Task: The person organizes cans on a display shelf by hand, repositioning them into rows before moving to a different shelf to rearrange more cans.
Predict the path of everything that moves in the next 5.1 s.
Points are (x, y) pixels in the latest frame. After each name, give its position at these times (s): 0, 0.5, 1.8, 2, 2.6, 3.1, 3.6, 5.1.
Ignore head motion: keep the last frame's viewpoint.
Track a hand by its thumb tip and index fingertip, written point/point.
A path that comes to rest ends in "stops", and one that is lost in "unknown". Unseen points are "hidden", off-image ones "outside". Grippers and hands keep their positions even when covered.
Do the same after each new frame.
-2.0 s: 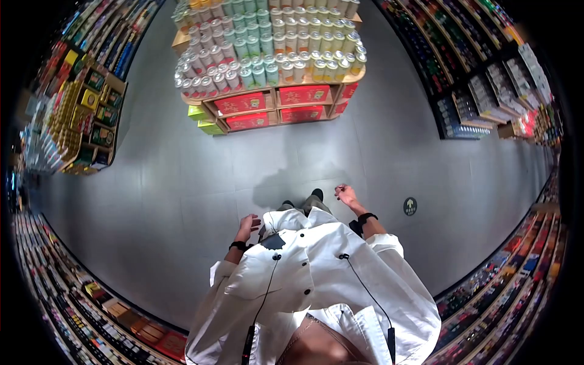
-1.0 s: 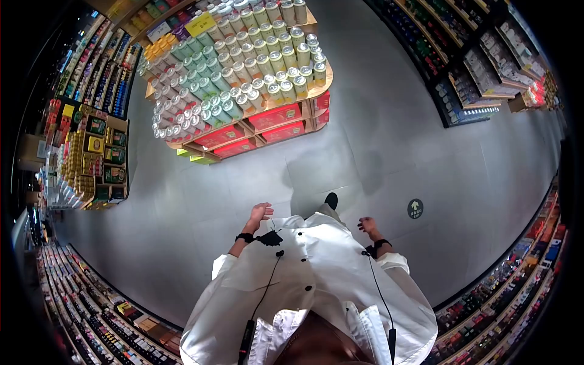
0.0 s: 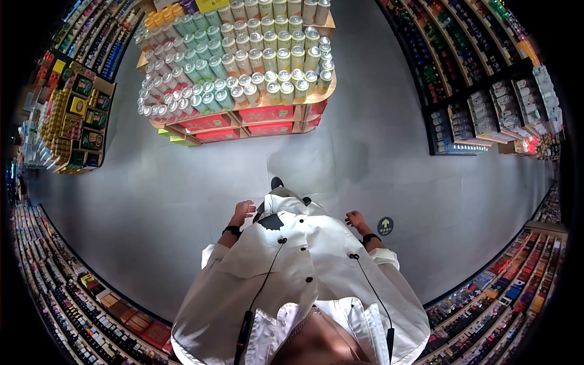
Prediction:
left hand: (251, 199)/(253, 201) (237, 185)/(239, 187) (253, 139)/(252, 143) (250, 132)/(250, 137) (249, 120)/(250, 124) (250, 139)/(249, 145) (275, 87)/(268, 77) (263, 87)/(263, 80)
right hand: (347, 212)/(346, 213) (320, 173)/(319, 174) (335, 124)/(334, 127) (340, 130)/(338, 133) (329, 107)/(327, 110) (332, 111)/(332, 114) (321, 92)/(321, 93) (307, 84)/(306, 80)

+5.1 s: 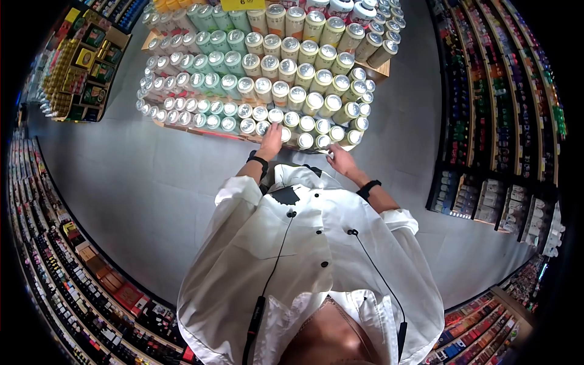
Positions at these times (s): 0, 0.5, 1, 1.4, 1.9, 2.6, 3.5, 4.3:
pale yellow drink can: (306, 141) (303, 141) (302, 141) (300, 143) (282, 135) (262, 134) (243, 131) (256, 134)
left hand: (279, 137)/(281, 127) (281, 139)/(280, 127) (265, 158)/(268, 149) (252, 191)/(249, 186) (236, 235)/(235, 231) (244, 233)/(244, 230) (240, 233)/(241, 230) (238, 210)/(237, 207)
right hand: (329, 155)/(329, 148) (305, 146)/(308, 132) (306, 148)/(308, 133) (299, 145)/(302, 131) (285, 143)/(283, 126) (260, 134)/(259, 118) (243, 135)/(238, 120) (246, 133)/(248, 117)

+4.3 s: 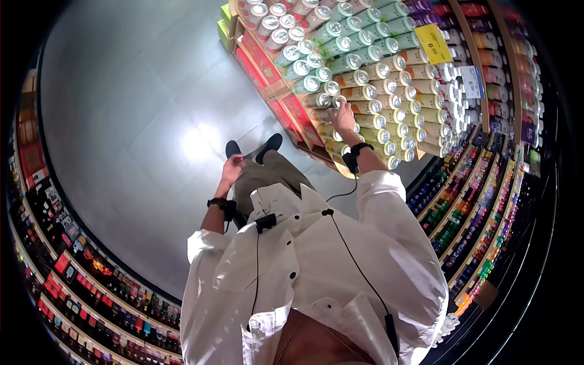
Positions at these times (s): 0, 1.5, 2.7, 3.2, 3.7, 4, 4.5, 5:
pale yellow drink can: (327, 115) (334, 135) (333, 134) (341, 147) (337, 147) stops
pale yellow drink can: hidden (348, 149) (347, 144) (361, 163) (355, 160) stops
left hand: (245, 159)/(243, 154) (338, 143)/(343, 127) (330, 143)/(340, 130) (345, 153)/(356, 145) (337, 153)/(349, 146) (338, 155)/(349, 147) (336, 159)/(346, 150) (321, 156)/(326, 145)
right hand: (328, 109)/(340, 100) (349, 151)/(358, 139) (348, 150)/(351, 137) (354, 165)/(364, 154) (355, 165)/(363, 156) (354, 165)/(358, 154) (356, 161)/(359, 151) (358, 159)/(360, 153)

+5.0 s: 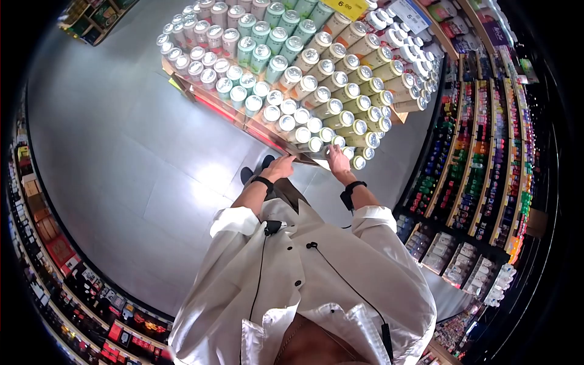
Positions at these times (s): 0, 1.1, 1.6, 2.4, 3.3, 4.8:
pale yellow drink can: (314, 144) (314, 144) (314, 144) (319, 153) (326, 153) (328, 153)
pale yellow drink can: (329, 151) (325, 153) (343, 167) (349, 157) (344, 155) (341, 161)
left hand: (290, 166)/(294, 153) (286, 164)/(286, 153) (318, 161)/(316, 148) (330, 163)/(327, 152) (329, 154)/(328, 150) (344, 160)/(346, 155)
right hand: (330, 153)/(330, 145) (331, 155)/(331, 147) (347, 171)/(348, 162) (358, 162)/(362, 151) (348, 160)/(351, 148) (363, 169)/(364, 156)

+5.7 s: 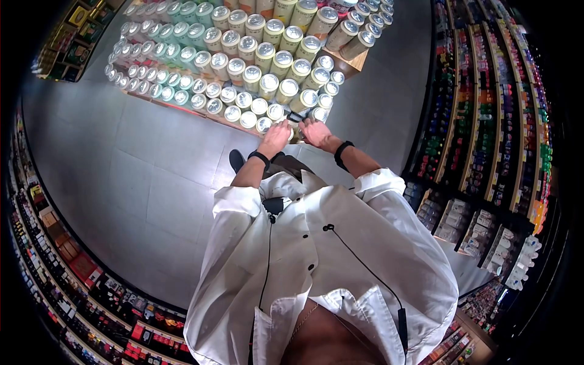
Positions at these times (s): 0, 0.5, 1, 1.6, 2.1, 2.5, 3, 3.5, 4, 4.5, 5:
pale yellow drink can: (318, 115) (318, 115) (318, 115) (318, 115) (320, 116) (322, 116) (316, 122) (318, 130) (320, 133) stops
left hand: (283, 134)/(285, 128) (283, 130)/(285, 125) (285, 131)/(286, 126) (284, 132)/(288, 126) (300, 133)/(298, 119) (316, 139)/(309, 129) (326, 167)/(318, 160) (316, 177)/(309, 173) (319, 157)/(311, 153) (328, 142)/(318, 131) (324, 138)/(315, 129)
right hand: (306, 137)/(305, 125) (306, 134)/(302, 124) (306, 136)/(303, 125) (313, 139)/(315, 121) (329, 113)/(326, 100) (334, 116)/(326, 105) (324, 120)/(313, 110) (325, 127)/(313, 118) (327, 133)/(314, 125) (332, 120)/(318, 111) (328, 105)/(317, 96)

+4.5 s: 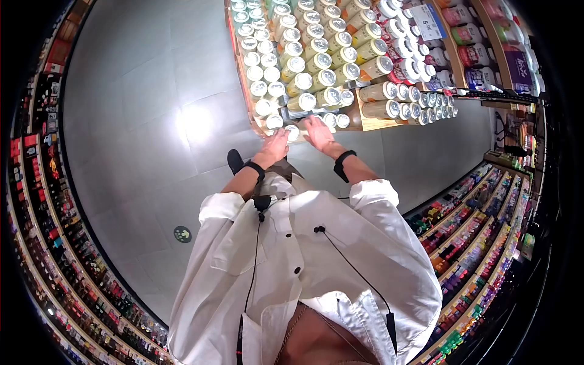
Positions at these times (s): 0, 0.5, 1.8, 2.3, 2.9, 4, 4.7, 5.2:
left hand: (286, 145)/(287, 130) (286, 141)/(287, 129) (281, 145)/(279, 136) (289, 145)/(285, 141) (319, 144)/(319, 128) (333, 135)/(337, 118) (341, 134)/(337, 120) (337, 132)/(335, 118)
right hand: (306, 135)/(304, 118) (315, 126)/(316, 111) (308, 134)/(316, 117) (309, 135)/(318, 121) (341, 133)/(347, 122) (334, 155)/(334, 155) (348, 205)/(343, 205) (364, 185)/(361, 184)

